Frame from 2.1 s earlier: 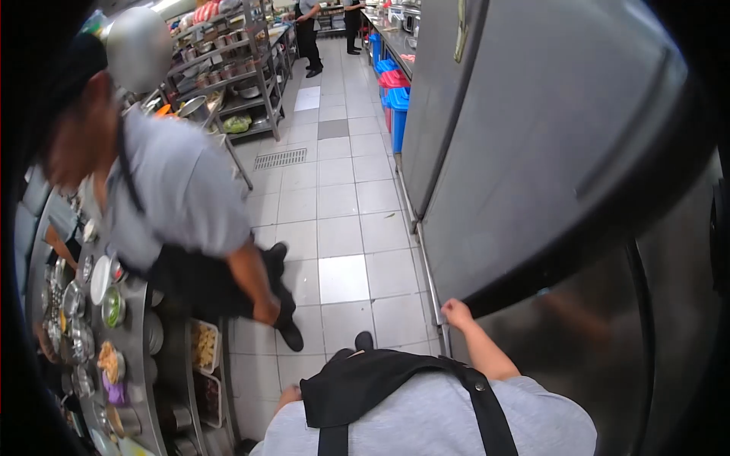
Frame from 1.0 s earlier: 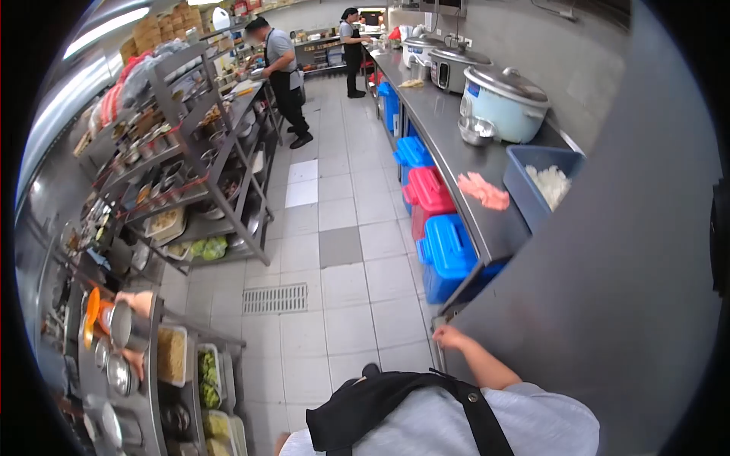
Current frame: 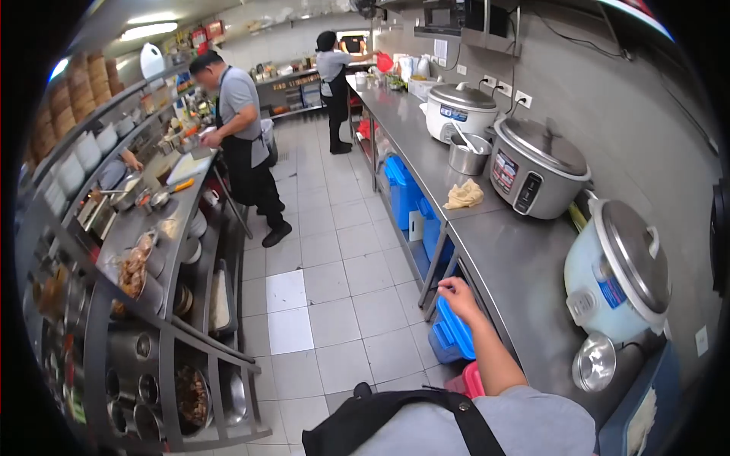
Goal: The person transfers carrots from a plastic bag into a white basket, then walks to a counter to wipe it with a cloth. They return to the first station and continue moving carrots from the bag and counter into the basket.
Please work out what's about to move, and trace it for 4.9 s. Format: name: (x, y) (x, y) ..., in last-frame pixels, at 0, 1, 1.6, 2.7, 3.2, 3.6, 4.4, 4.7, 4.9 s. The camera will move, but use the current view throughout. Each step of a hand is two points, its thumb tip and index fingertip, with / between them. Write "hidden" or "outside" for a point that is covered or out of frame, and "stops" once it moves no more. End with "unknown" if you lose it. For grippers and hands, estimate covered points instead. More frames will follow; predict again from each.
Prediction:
beige wiping cloth: (464, 195) (410, 131) (402, 110) (400, 100) (404, 95) stops

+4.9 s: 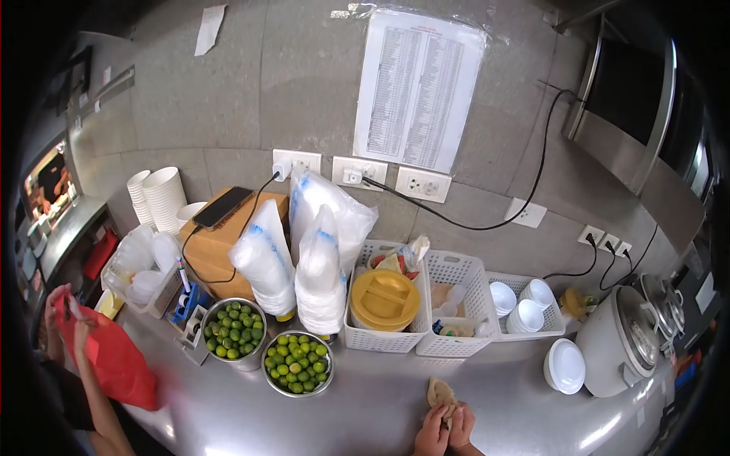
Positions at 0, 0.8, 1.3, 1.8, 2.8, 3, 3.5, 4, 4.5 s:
beige wiping cloth: (441, 397) (442, 398) (442, 398) (442, 399) hidden hidden (644, 398) (665, 375) (688, 361)
right hand: (459, 409)/(450, 407) (459, 409)/(451, 406) (459, 410)/(451, 406) (454, 409)/(448, 406) outside outside unknown

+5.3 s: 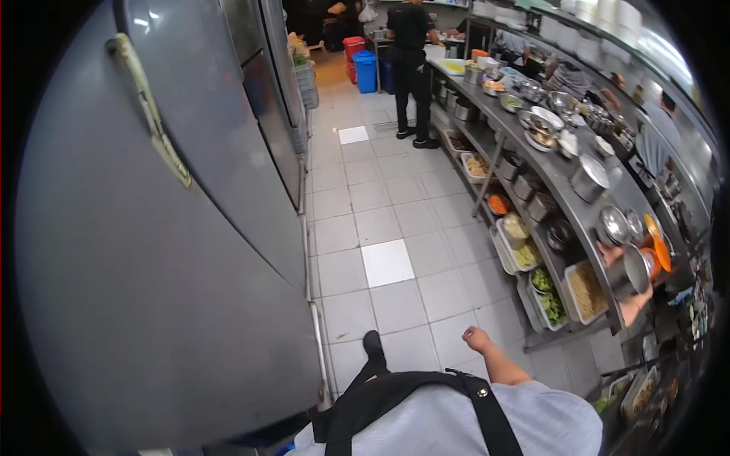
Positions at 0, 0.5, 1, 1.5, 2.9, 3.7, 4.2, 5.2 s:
left hand: (317, 433)/(308, 430) (311, 216)/(307, 213) (315, 185)/(310, 189) (316, 103)/(312, 105) (325, 68)/(322, 71) (316, 49)/(314, 50) (305, 33)/(304, 32) (298, 43)/(293, 42)
right hand: (462, 341)/(465, 339) (445, 263)/(449, 265) (407, 137)/(409, 139) (398, 118)/(399, 121) (371, 68)/(373, 68) (347, 52)/(348, 54) (319, 41)/(319, 42) (300, 44)/(298, 45)

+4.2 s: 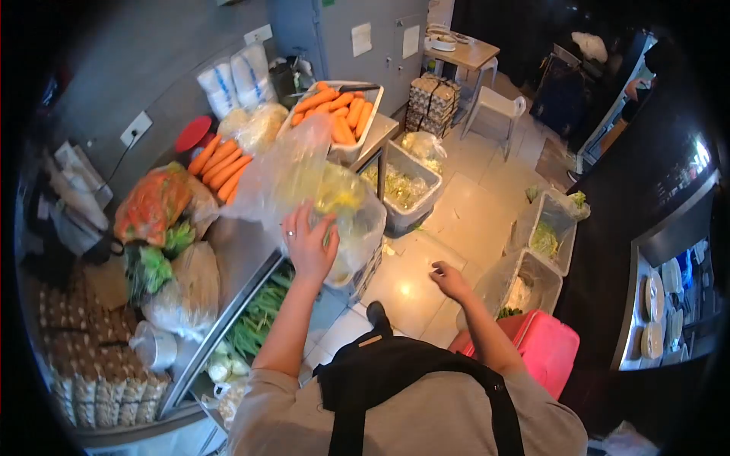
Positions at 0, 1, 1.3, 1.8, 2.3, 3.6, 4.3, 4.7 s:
clear and yellow plastic bags: (310, 194) (308, 233) (297, 218) (310, 222) (289, 216) (280, 227) (261, 198) (264, 200)
single carrot: hidden hidden hidden hidden hidden (289, 148) (333, 189) (316, 218)
left hand: (333, 230)/(329, 216) (295, 239)/(265, 228) (299, 210)/(283, 202) (297, 185)/(283, 182) (249, 202)/(239, 200) (239, 213)/(228, 212) (247, 245)/(224, 247) (280, 218)/(280, 216)
right hand: (429, 276)/(433, 269) (338, 207)/(329, 204) (326, 177)/(317, 171) (290, 174)/(284, 167) (275, 145)/(272, 148) (300, 143)/(279, 139) (316, 179)/(307, 166) (296, 209)/(279, 198)

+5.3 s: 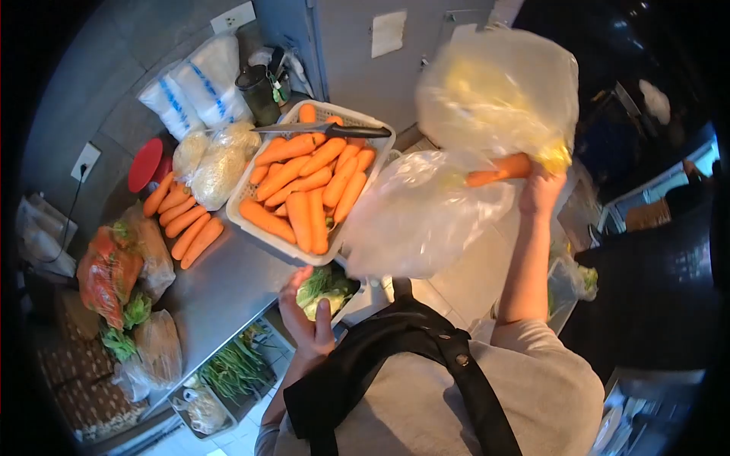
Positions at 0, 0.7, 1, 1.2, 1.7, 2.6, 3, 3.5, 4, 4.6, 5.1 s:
clear and yellow plastic bags: (479, 142) (411, 171) (408, 225) stops
single carrot: (500, 170) (431, 177) (438, 159) (436, 158) (410, 206) (428, 185) (439, 175) (322, 147) (318, 162) (318, 162) hidden
black-handled kitchen knife: (325, 130) (325, 130) (325, 130) (325, 130) (326, 129) (461, 174) (459, 188) (456, 191) (456, 162) (435, 106) (244, 51)
left hand: (326, 299)/(300, 273) (378, 261)/(351, 255) (406, 239)/(394, 224) (435, 194)/(422, 168) (424, 219)/(384, 187) (445, 186)/(432, 171) (457, 178)/(444, 161) (362, 151)/(337, 135) (355, 199)/(335, 175) (310, 268)/(303, 258) (237, 323)/(214, 322)
right hand: (531, 151)/(536, 139) (435, 159)/(440, 148) (440, 150)/(445, 132) (445, 152)/(439, 126) (370, 139)/(367, 125) (476, 201)/(479, 185) (471, 208)/(475, 196) (467, 213)/(473, 205) (462, 187)/(467, 178) (441, 132)/(446, 117) (265, 65)/(256, 44)

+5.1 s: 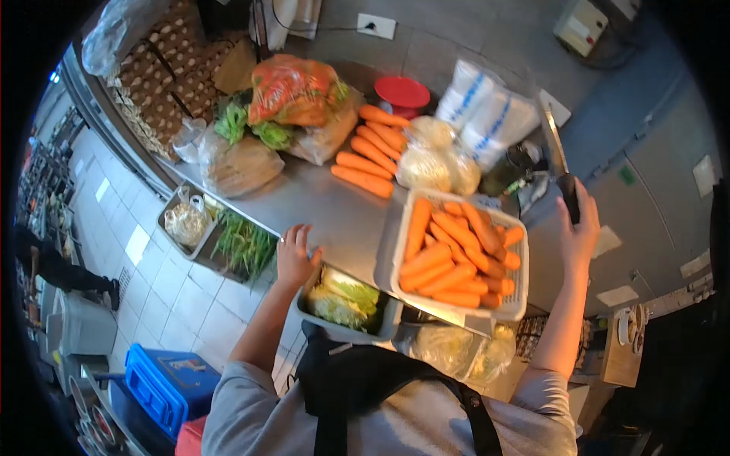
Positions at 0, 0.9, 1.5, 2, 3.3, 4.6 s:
black-handled kitchen knife: (560, 165) (445, 65) (440, 61) (434, 71) hidden hidden
bunch of loose carrots: (372, 152) (372, 152) (372, 152) (371, 153) (330, 187) (471, 250)
left hand: (318, 250)/(310, 227) (308, 205)/(299, 194) (310, 205)/(300, 194) (359, 179)/(350, 183) (321, 180)/(323, 179) (455, 219)/(447, 192)
right hand: (563, 197)/(575, 180) (432, 67)/(435, 70) (417, 69)/(415, 67) (370, 134)/(388, 122) (327, 178)/(353, 170) (509, 285)/(524, 279)

